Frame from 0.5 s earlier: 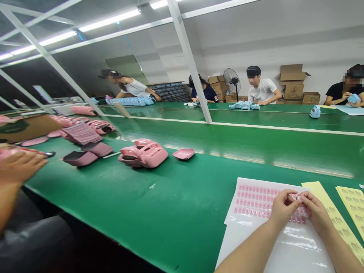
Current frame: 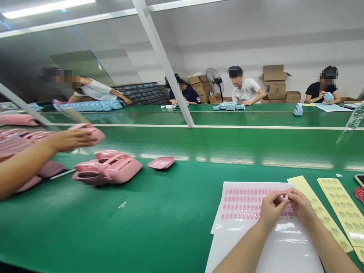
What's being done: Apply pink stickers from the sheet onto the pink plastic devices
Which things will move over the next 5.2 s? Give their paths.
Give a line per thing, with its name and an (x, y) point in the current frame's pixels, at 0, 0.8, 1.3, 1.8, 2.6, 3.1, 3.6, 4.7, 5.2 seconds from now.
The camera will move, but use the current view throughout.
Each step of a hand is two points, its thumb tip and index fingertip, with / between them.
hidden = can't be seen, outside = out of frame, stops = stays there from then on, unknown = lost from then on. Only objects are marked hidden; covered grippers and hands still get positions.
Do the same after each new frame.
left hand: (290, 201)/(289, 195) (287, 199)/(286, 192) (287, 199)/(287, 194) (286, 196)/(284, 192) (285, 195)/(283, 192) (285, 194)/(282, 190) (285, 194)/(283, 191) (284, 193)/(282, 192) (281, 190)/(280, 191)

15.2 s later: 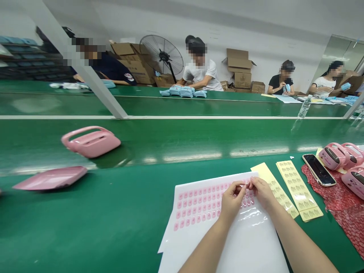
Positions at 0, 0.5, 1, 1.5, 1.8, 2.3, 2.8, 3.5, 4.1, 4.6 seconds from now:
pink plastic device with handle: (92, 142) (92, 142) (92, 142) (92, 142) (92, 142) (92, 142) (92, 142) (92, 142) (109, 144) (124, 147)
small pink sticker: (247, 185) (246, 184) (246, 184) (247, 182) (246, 184) (247, 184) (246, 185) (244, 191) (243, 200) hidden
left hand: (247, 187)/(246, 186) (247, 186)/(246, 183) (248, 185)/(246, 186) (246, 186)/(243, 181) (247, 185)/(244, 187) (246, 185)/(244, 185) (247, 186)/(244, 187) (219, 177)/(220, 178) (111, 142)/(82, 136) (129, 139)/(119, 137)
right hand: (250, 177)/(251, 188) (247, 181)/(249, 185) (246, 182)/(248, 183) (248, 181)/(248, 181) (247, 183)/(247, 183) (247, 183)/(248, 184) (247, 185)/(248, 185) (244, 192)/(245, 193) (243, 202)/(244, 203) unknown

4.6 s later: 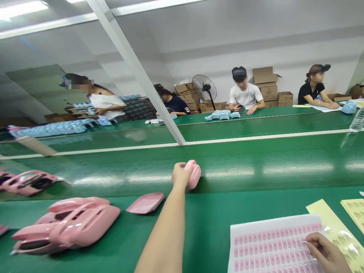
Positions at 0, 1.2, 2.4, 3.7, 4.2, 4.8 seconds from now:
pink plastic device with handle: (192, 174) outside (298, 265) outside outside (293, 272)
small pink sticker: hidden (335, 215) hidden (310, 271) (306, 267) (332, 219)
left hand: (193, 165)/(188, 164) (287, 245)/(298, 230) (264, 237)/(271, 218) (284, 262)/(269, 224) (284, 262)/(269, 224) (280, 251)/(271, 226)

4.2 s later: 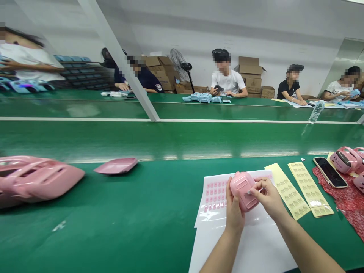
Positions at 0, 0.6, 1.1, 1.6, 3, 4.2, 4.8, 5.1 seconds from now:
pink plastic device with handle: (245, 191) (239, 189) (237, 190) (283, 168) (294, 169) stops
white sheet of pink stickers: (227, 203) (227, 203) (227, 203) (227, 203) (238, 236) (230, 223) (233, 229) (235, 231)
small pink sticker: (249, 192) (272, 167) (265, 169) (290, 148) (222, 202) (275, 168) (273, 172) (271, 173)
left hand: (235, 188)/(231, 176) (234, 186)/(232, 178) (219, 188)/(230, 176) (240, 195)/(233, 182) (213, 237)/(208, 231) (179, 214)/(170, 218) (266, 214)/(260, 183) (264, 215)/(262, 202)
right hand: (249, 189)/(251, 193) (276, 170)/(272, 169) (264, 174)/(262, 169) (292, 161)/(289, 149) (218, 243)/(218, 204) (270, 191)/(275, 167) (268, 205)/(272, 174) (270, 211)/(271, 179)

